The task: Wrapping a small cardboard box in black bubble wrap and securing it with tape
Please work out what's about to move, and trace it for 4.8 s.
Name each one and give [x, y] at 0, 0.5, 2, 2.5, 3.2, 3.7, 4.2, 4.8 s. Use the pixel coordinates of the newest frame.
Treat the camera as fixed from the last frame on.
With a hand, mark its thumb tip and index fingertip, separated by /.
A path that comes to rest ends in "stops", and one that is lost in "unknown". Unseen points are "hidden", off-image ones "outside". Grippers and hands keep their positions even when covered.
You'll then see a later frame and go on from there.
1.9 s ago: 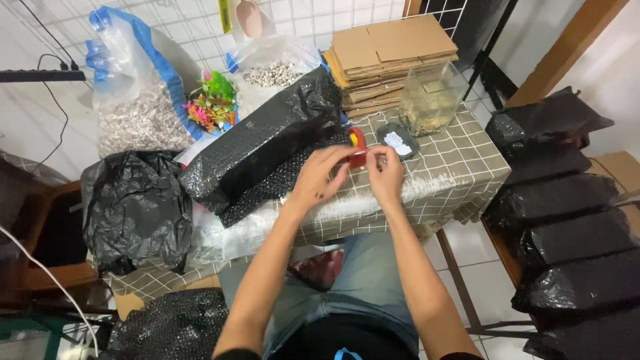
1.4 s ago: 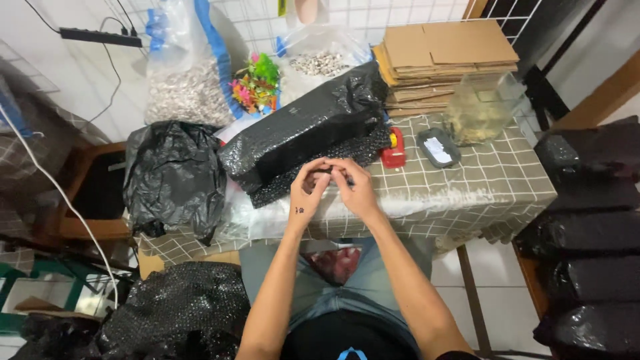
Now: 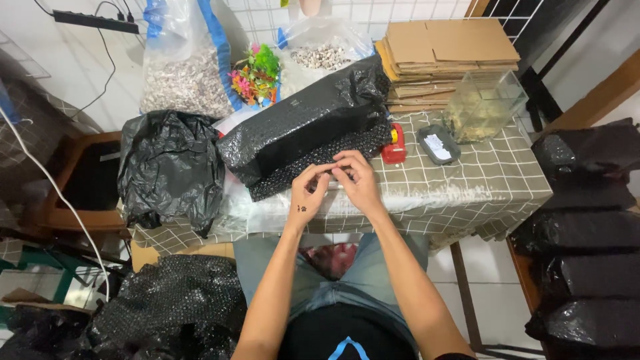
cardboard box in black bubble wrap: [306, 124] [306, 124] [305, 121] [303, 122] [306, 121] [307, 120] [301, 119] [326, 132]
piece of clear tape: [331, 167] [371, 154] hidden hidden hidden hidden hidden hidden
left hand: [328, 174]/[336, 167] [351, 183]/[345, 157] [328, 134]/[325, 135] [332, 147]/[327, 114] [316, 129]/[311, 106] [329, 158]/[311, 150] [307, 137]/[285, 135] [321, 153]/[323, 109]
right hand: [335, 168]/[333, 166] [369, 156]/[377, 151] [336, 156]/[345, 130] [338, 128]/[335, 106] [321, 142]/[302, 92] [319, 137]/[310, 85] [312, 141]/[322, 84] [309, 189]/[354, 153]

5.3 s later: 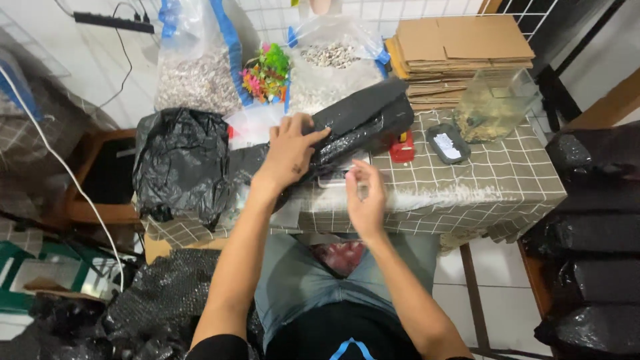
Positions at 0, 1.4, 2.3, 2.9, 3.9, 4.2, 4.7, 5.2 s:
cardboard box in black bubble wrap: [322, 138] [327, 140] [328, 142] [328, 142] [329, 142] [328, 143] [323, 135] [307, 130]
left hand: [311, 152]/[327, 136] [331, 156]/[333, 148] [335, 159]/[331, 151] [335, 163]/[332, 147] [334, 163]/[330, 143] [335, 164]/[330, 144] [331, 162]/[329, 142] [323, 155]/[320, 129]
right hand: [349, 175]/[354, 161] [356, 151]/[370, 133] [338, 155]/[337, 155] [341, 153]/[340, 155] [337, 152]/[344, 163] [342, 158]/[353, 168] [381, 170]/[381, 168] [347, 162]/[347, 132]

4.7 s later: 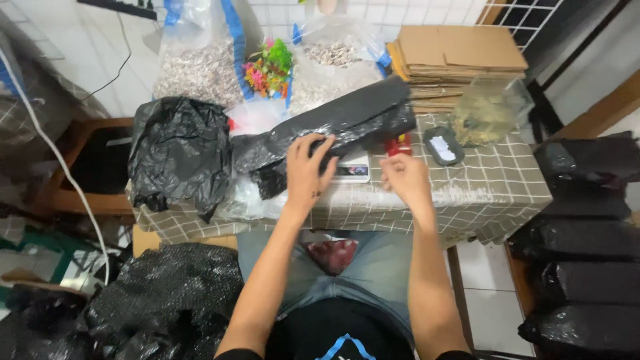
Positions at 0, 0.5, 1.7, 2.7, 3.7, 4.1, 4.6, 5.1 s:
cardboard box in black bubble wrap: [325, 132] [311, 126] stops
left hand: [334, 158]/[334, 138] [326, 151]/[325, 125] [404, 159]/[408, 131] [400, 161]/[403, 145] [402, 159]/[406, 142] [401, 160]/[408, 131] [400, 161]/[408, 130] [399, 159]/[409, 136]
right hand: [382, 168]/[381, 166] [349, 158]/[351, 129] [402, 139]/[405, 145] [414, 153]/[404, 159] [406, 155]/[403, 159] [407, 153]/[405, 157] [404, 156]/[404, 158] [408, 161]/[406, 161]

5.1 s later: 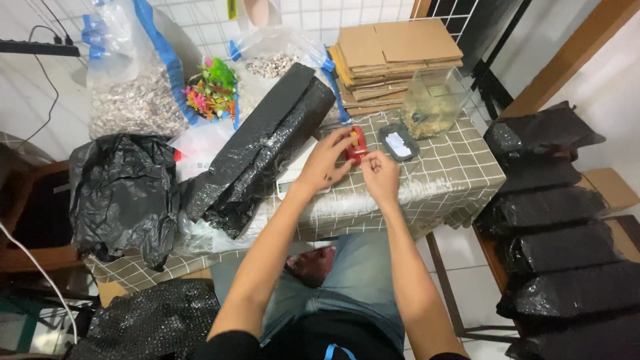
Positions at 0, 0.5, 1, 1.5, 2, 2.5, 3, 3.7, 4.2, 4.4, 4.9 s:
cardboard box in black bubble wrap: [263, 147] [263, 147] [263, 147] [263, 147] [263, 147] [263, 147] [263, 137] [296, 128] [281, 146] [261, 159] [252, 165]
piece of clear tape: [362, 155] [305, 162] [305, 166] [307, 166] [309, 165] [311, 163] [325, 158] hidden hidden hidden hidden
left hand: [354, 162]/[359, 137] [303, 171]/[304, 150] [305, 171]/[300, 152] [307, 171]/[298, 151] [312, 172]/[305, 153] [301, 165]/[298, 150] [296, 149]/[264, 97] [313, 162]/[252, 130] [260, 200]/[263, 181] [266, 175]/[269, 169] [264, 181]/[268, 178]
right hand: [364, 162]/[361, 162] [307, 167]/[307, 168] [311, 170]/[308, 170] [310, 171]/[309, 165] [309, 174]/[310, 175] [323, 159]/[323, 156] [330, 155]/[331, 149] [298, 172]/[340, 128] [284, 179]/[337, 144] [269, 199]/[328, 152] [278, 160]/[294, 102]

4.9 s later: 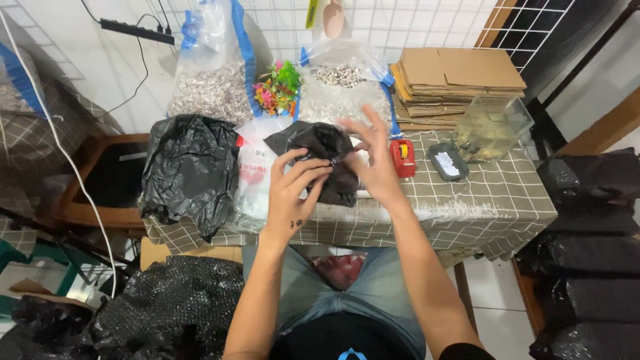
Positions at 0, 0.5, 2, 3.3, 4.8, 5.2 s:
cardboard box in black bubble wrap: [318, 158] [321, 154] [323, 147] [319, 131] stops
left hand: [327, 174]/[332, 171] [326, 177]/[329, 165] [350, 169]/[351, 161] [335, 160]/[336, 149] stops
right hand: [344, 157]/[366, 107] [328, 160]/[355, 95] [345, 150]/[388, 106] [341, 150]/[338, 152] [341, 154]/[348, 148] [343, 152]/[348, 149]

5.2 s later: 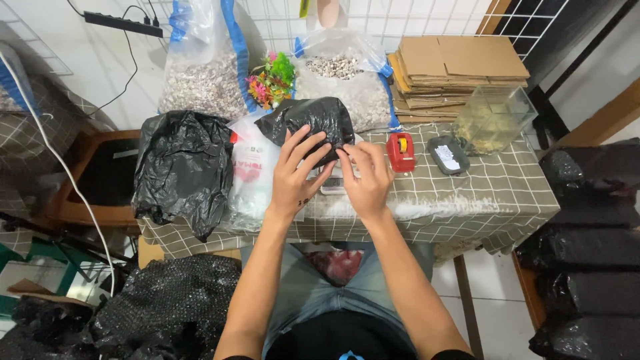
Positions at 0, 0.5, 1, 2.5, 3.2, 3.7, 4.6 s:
cardboard box in black bubble wrap: [313, 128] [309, 126] [307, 125] [307, 127] [310, 129] [308, 142] [335, 120]
piece of clear tape: [340, 148] [333, 142] [335, 140] [330, 140] hidden hidden hidden
left hand: [334, 157]/[332, 146] [332, 155]/[330, 139] [329, 153]/[328, 136] [333, 156]/[326, 138] [333, 158]/[325, 140] [326, 184]/[309, 165] [295, 146]/[284, 130]
right hand: [340, 148]/[344, 145] [336, 145]/[334, 138] [341, 142]/[337, 140] [333, 141]/[332, 141] [338, 158]/[358, 127] [348, 151]/[343, 143] [370, 165]/[371, 150]

